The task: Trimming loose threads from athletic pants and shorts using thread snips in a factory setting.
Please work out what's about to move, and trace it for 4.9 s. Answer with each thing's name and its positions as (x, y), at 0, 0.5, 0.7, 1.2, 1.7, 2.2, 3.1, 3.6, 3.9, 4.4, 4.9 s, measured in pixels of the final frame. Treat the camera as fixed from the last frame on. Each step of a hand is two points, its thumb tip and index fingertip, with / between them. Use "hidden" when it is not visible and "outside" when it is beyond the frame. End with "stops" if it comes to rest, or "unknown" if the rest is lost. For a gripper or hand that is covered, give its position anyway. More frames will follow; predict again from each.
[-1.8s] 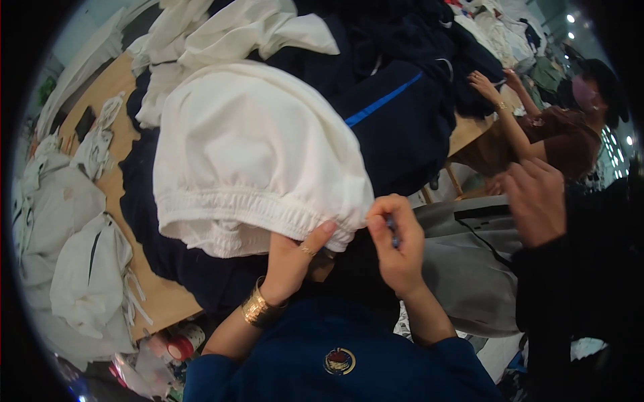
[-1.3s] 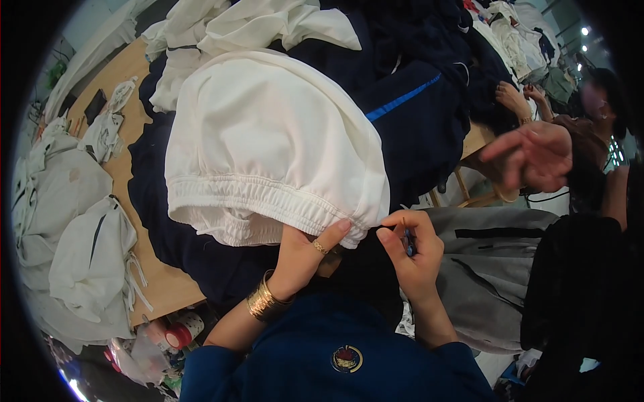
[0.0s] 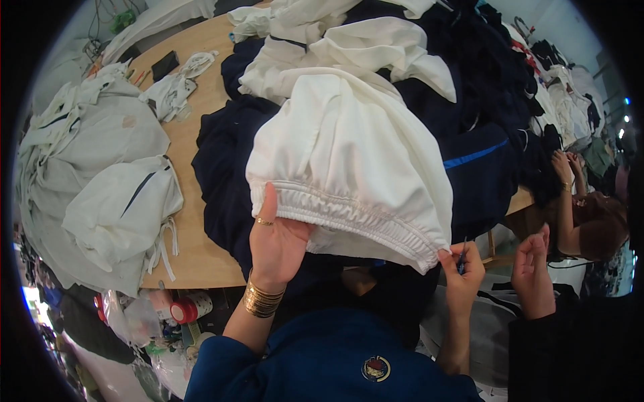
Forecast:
white athletic pants: (347, 156) (353, 157) (354, 149) (411, 77) (352, 130) (339, 150) (330, 144) stops
blue thread snips: (463, 259) (463, 246) (408, 250) (552, 49) (445, 216) (436, 255) (399, 232) (387, 211) (390, 217) (380, 228) (373, 225)
left hand: (260, 187)/(293, 165) (270, 184)/(303, 165) (321, 198)/(339, 177) (348, 60)/(319, 34) (291, 197)/(290, 171) (270, 260)/(282, 250) (327, 203)/(316, 171) (335, 212)/(324, 181) stops
right hand: (443, 249)/(450, 254) (443, 239)/(456, 231) (383, 240)/(400, 211) (527, 43)/(541, 37) (433, 210)/(448, 197) (416, 243)/(427, 224) (368, 219)/(370, 200) (362, 200)/(364, 193) (369, 219)/(381, 205) (359, 236)/(376, 212) (361, 231)/(378, 215)

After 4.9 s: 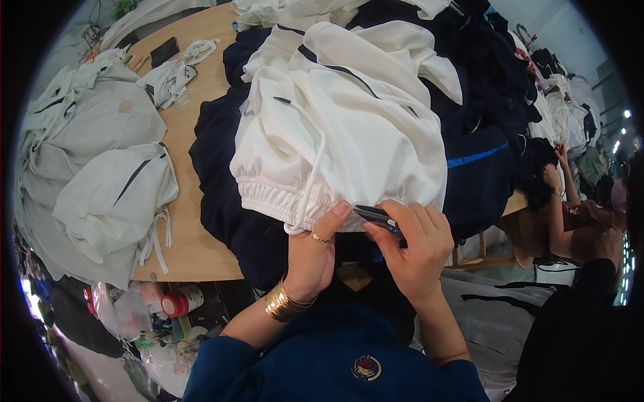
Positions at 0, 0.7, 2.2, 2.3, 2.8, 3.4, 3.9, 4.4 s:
white athletic pants: (339, 141) (340, 142) (372, 121) (368, 121) (363, 117) (350, 123) (351, 133) (354, 139)
blue thread snips: (380, 219) (383, 221) (498, 147) (497, 145) (475, 125) (448, 120) (427, 211) (431, 218)
left hand: (341, 207)/(328, 176) (344, 209)/(332, 178) (260, 152)/(291, 134) (262, 151)/(291, 138) (285, 115)/(281, 117) (352, 183)/(361, 191) (355, 203)/(371, 204) (347, 209)/(370, 209)
right hand: (368, 225)/(385, 209) (371, 222)/(388, 211) (477, 136)/(468, 141) (475, 135)/(466, 141) (453, 124)/(446, 129) (443, 129)/(450, 117) (410, 205)/(416, 187) (408, 212)/(412, 197)

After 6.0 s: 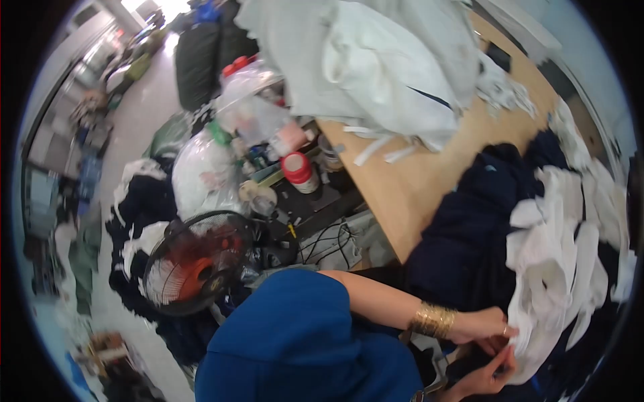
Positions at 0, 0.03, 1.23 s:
white athletic pants: (548, 286) (550, 280) (552, 270)
right hand: (506, 351)/(512, 348) (507, 349)/(513, 347) (529, 336)/(528, 340)

